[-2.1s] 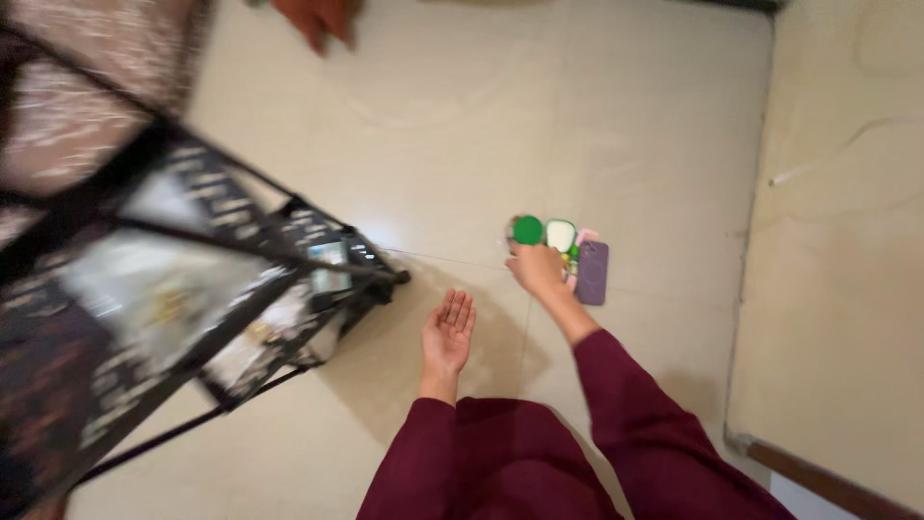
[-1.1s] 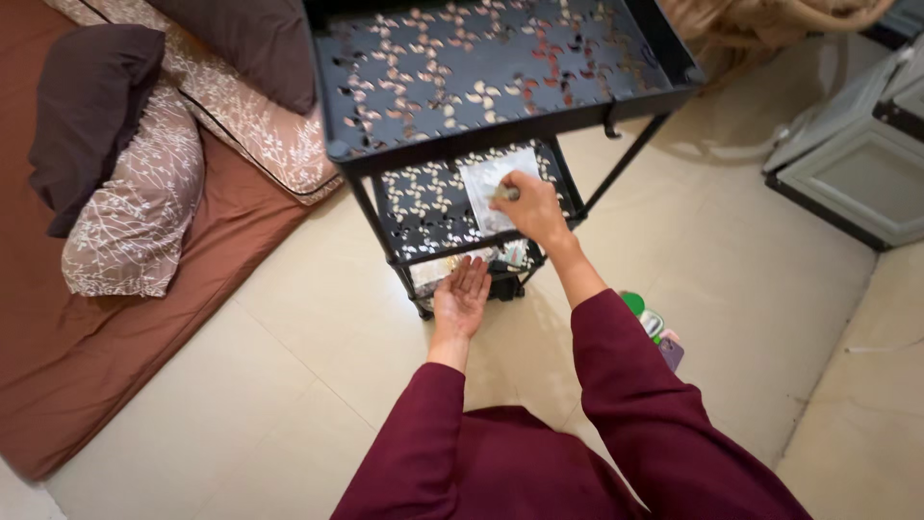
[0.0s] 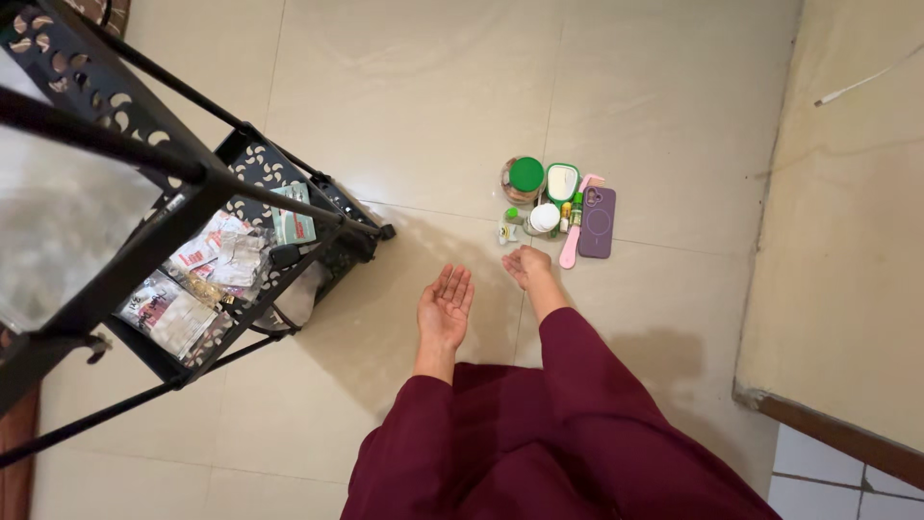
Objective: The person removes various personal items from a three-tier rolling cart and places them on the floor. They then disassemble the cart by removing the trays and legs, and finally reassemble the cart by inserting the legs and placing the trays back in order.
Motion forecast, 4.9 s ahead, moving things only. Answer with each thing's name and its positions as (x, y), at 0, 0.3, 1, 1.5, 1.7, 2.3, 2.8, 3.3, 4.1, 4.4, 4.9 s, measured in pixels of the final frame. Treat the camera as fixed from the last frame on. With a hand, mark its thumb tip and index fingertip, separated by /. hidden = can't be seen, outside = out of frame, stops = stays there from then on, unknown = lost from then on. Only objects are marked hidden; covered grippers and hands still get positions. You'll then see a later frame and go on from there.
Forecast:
translucent plastic bag: (65, 224) (65, 224) (104, 209) outside outside (473, 222) (462, 215) stops
thin black brush: hidden hidden hidden hidden hidden hidden hidden hidden (37, 327) (318, 357) (563, 256)
left hand: (436, 282)/(451, 266) (403, 274)/(417, 254) (249, 303)/(253, 276) (238, 314)/(244, 282) (264, 313)/(270, 283) (405, 298)/(420, 278) (377, 292)/(390, 271) (209, 369)/(211, 342) (212, 364)/(214, 337) (306, 323)/(317, 299) (444, 309)/(462, 298)
right hand: (512, 248)/(513, 241) (476, 206)/(470, 198) (98, 311)/(115, 260) outside outside (499, 216)/(503, 211) (475, 212)/(469, 204) (207, 286)/(199, 275) (101, 303)/(94, 294) (381, 348)/(372, 337) (552, 276)/(560, 271)

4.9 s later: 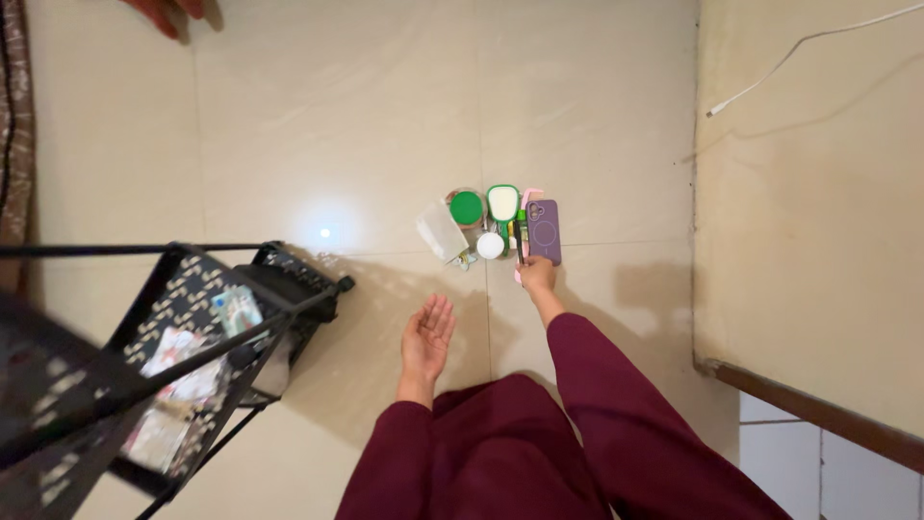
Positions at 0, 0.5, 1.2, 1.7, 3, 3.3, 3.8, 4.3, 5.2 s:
thin black brush: (518, 243) (467, 216) stops
bunch of white and red sachets: (185, 361) (185, 361) (185, 361) (172, 333) (393, 275) stops
clear packet with white printed label: (157, 435) (157, 435) (157, 435) (157, 435) (157, 435) (157, 435) (157, 435) (162, 390) (417, 290)
left hand: (420, 312)/(435, 298) (405, 313)/(419, 297) (265, 397)/(266, 374) (249, 401)/(247, 378) (366, 329)/(376, 310) (331, 352)/(340, 334) (244, 417)/(243, 394) (234, 426)/(232, 402) (373, 352)/(386, 331)
right hand: (516, 262)/(523, 256) (521, 256)/(515, 249) (236, 340)/(232, 319) (178, 332)/(183, 310) (461, 283)/(454, 278) (432, 298)/(422, 291) (184, 378)/(184, 357) (178, 365)/(191, 348) (432, 283)/(434, 270)

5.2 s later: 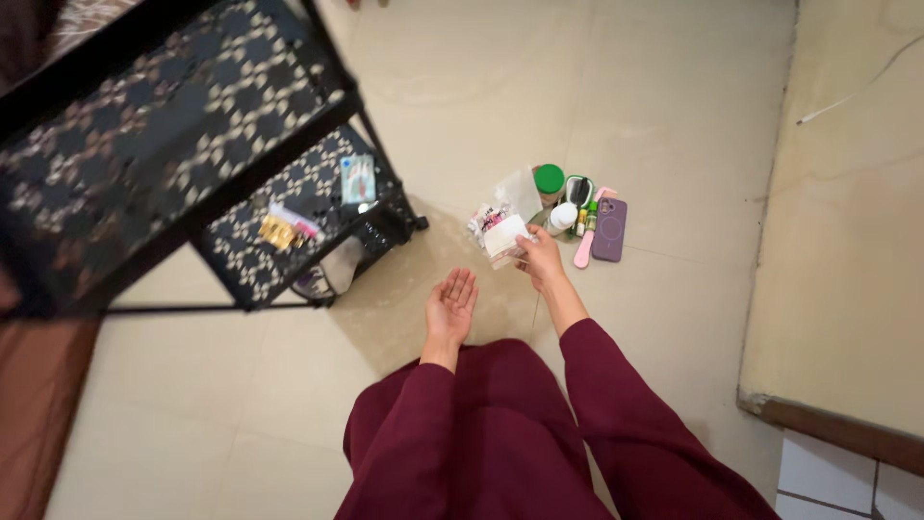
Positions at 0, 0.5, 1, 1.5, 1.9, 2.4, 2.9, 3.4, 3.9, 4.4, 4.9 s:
clear packet with white printed label: (504, 238) (481, 199) stops
gold foil pill strip: (277, 231) (277, 231) (277, 231) (264, 232) (313, 236) (377, 241) (523, 245) (507, 215) stops
white and pink tube: (294, 220) (294, 220) (294, 220) (294, 220) (294, 220) (294, 220) (294, 220) (294, 220) (294, 220) (305, 209) (409, 252)
left hand: (442, 284)/(459, 271) (448, 264)/(463, 251) (343, 286)/(353, 265) (293, 312)/(301, 290) (299, 314)/(307, 292) (350, 297)/(360, 276) (455, 285)/(468, 272) (416, 272)/(430, 257) (325, 286)/(333, 265) (313, 294)/(321, 274) (361, 287)/(371, 269)
right hand: (518, 238)/(522, 229) (533, 240)/(517, 241) (377, 212)/(368, 200) (283, 239)/(285, 215) (294, 210)/(307, 200) (392, 227)/(385, 230) (532, 244)/(527, 238) (501, 250)/(495, 243) (336, 206)/(335, 193) (327, 204)/(322, 193) (418, 251)/(419, 243)

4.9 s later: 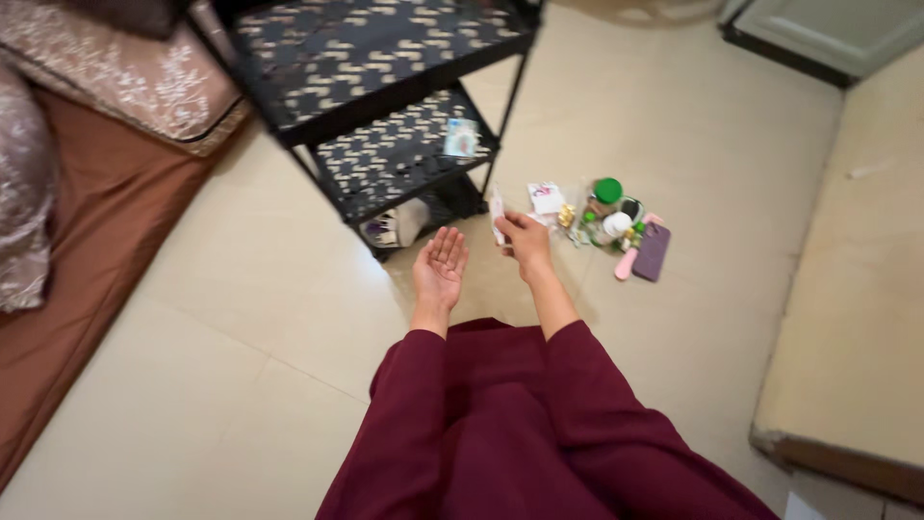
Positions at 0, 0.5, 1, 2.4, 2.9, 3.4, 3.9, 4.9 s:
white and pink tube: (497, 217) (570, 256) (567, 240) stops
black-headed key: hidden hidden hidden (493, 193) (573, 287) (578, 246) stops
blue and white card: (461, 137) (461, 137) (461, 137) (461, 137) (461, 137) (461, 137) (466, 153) (483, 220)
left hand: (431, 243)/(444, 230) (507, 260)/(520, 252) (495, 260)/(510, 251) (427, 240)/(444, 227) (508, 275)/(524, 270) (503, 270)/(518, 265) (457, 161)/(444, 151) (482, 227)/(483, 221)
right hand: (499, 221)/(499, 216) (571, 259)/(571, 257) (566, 254)/(562, 250) (494, 198)/(500, 194) (565, 291)/(571, 284) (567, 284)/(561, 278) (543, 197)/(538, 186) (534, 220)/(524, 214)

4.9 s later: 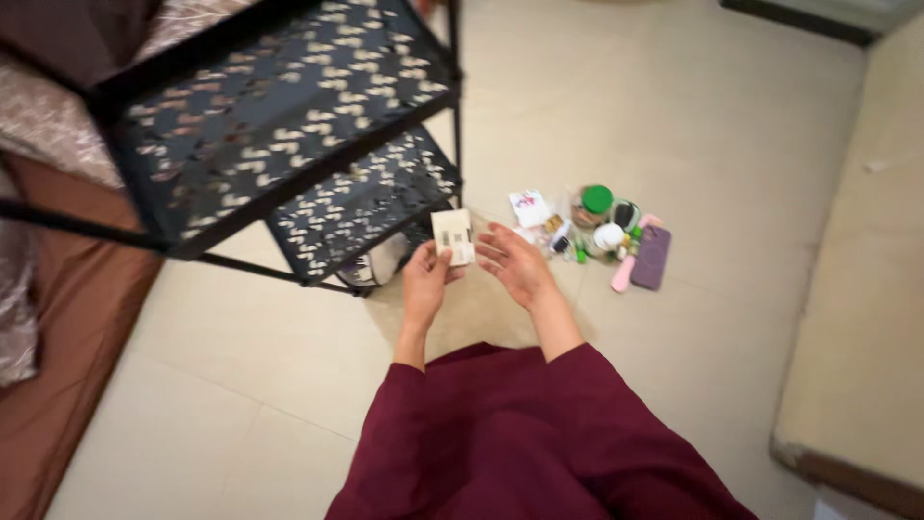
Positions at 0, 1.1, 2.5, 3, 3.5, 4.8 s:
blue and white card: (452, 237) (561, 270) stops
gray mesh pouch with cables: (370, 267) (370, 267) hidden (433, 296) (599, 332) (678, 286)
left hand: (446, 251)/(448, 243) (493, 288)/(495, 281) (370, 303)/(374, 298) (405, 303)/(408, 294) (555, 311)/(557, 308) (488, 278)/(489, 264)
right hand: (502, 237)/(492, 229) (569, 270)/(575, 256) (388, 255)/(391, 250) (468, 289)/(464, 292) (637, 347)/(628, 347) (595, 276)/(579, 273)

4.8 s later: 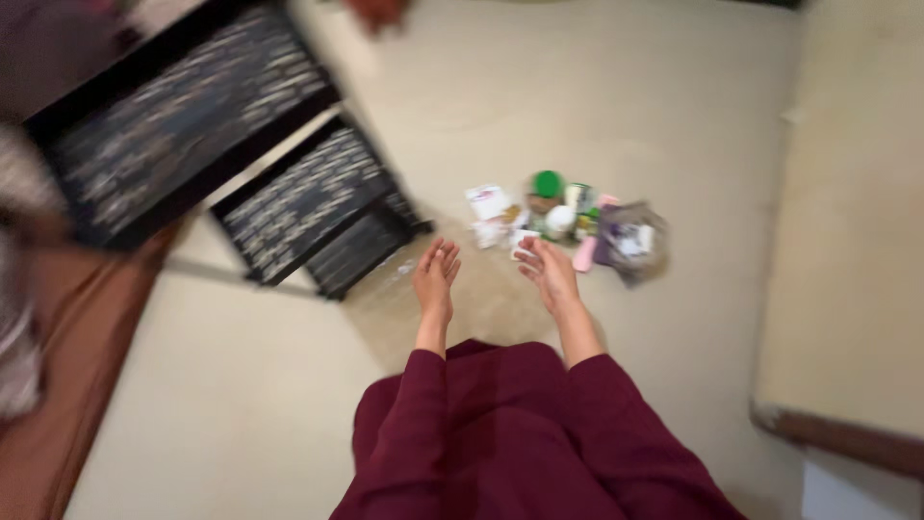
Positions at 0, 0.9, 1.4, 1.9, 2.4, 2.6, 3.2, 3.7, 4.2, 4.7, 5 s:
black zip pouch: (387, 227) (404, 239) (413, 246) (670, 257) (675, 279) (667, 258) (667, 258) (667, 258) (667, 258) (667, 258) hidden
left hand: (438, 252)/(440, 240) (367, 282)/(373, 271) (415, 257)/(414, 245) (618, 298)/(621, 294) (605, 284)/(608, 284) (583, 278)/(588, 276) (400, 275)/(413, 260) (177, 320)/(189, 293) outside (36, 237)/(27, 232) (44, 253)/(28, 241)
right hand: (539, 242)/(526, 241) (410, 218)/(423, 215) (447, 254)/(451, 249) (650, 295)/(655, 303) (645, 309)/(662, 310) (645, 313)/(662, 309) (504, 235)/(499, 223) (402, 187)/(394, 175) (71, 251)/outside (97, 236)/(1, 202) (63, 237)/outside

